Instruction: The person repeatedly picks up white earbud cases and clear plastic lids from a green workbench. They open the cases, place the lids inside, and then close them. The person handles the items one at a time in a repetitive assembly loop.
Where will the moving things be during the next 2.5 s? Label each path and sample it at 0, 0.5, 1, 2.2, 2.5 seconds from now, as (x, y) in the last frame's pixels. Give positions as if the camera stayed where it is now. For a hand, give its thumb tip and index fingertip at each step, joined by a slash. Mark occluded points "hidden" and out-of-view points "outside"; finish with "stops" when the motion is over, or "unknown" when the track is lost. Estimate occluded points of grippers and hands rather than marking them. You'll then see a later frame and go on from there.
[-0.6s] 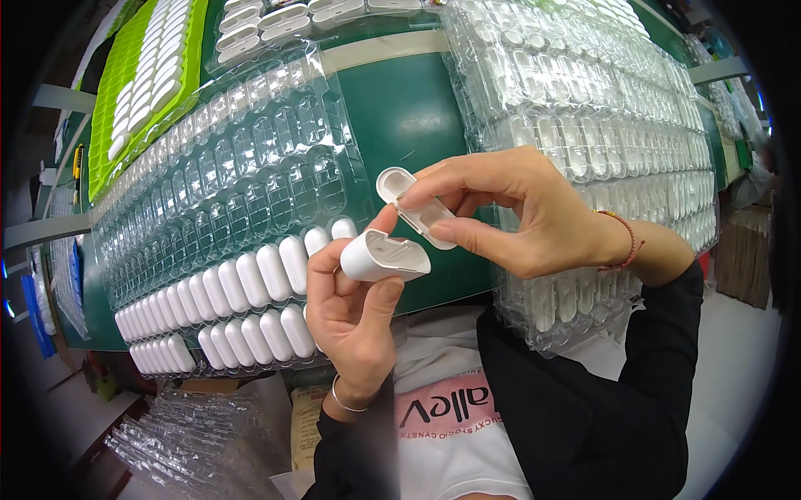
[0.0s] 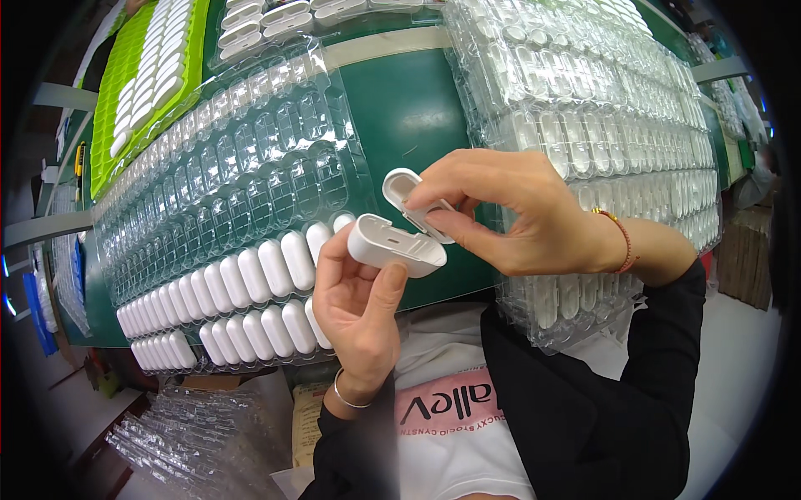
left hand: (390, 266)/(362, 219) (398, 267)/(370, 219) (419, 269)/(377, 232) (413, 267)/(362, 213) (426, 273)/(360, 225)
right hand: (435, 223)/(423, 206) (435, 225)/(427, 212) (454, 226)/(433, 222) (433, 256)/(438, 247) (425, 259)/(433, 251)

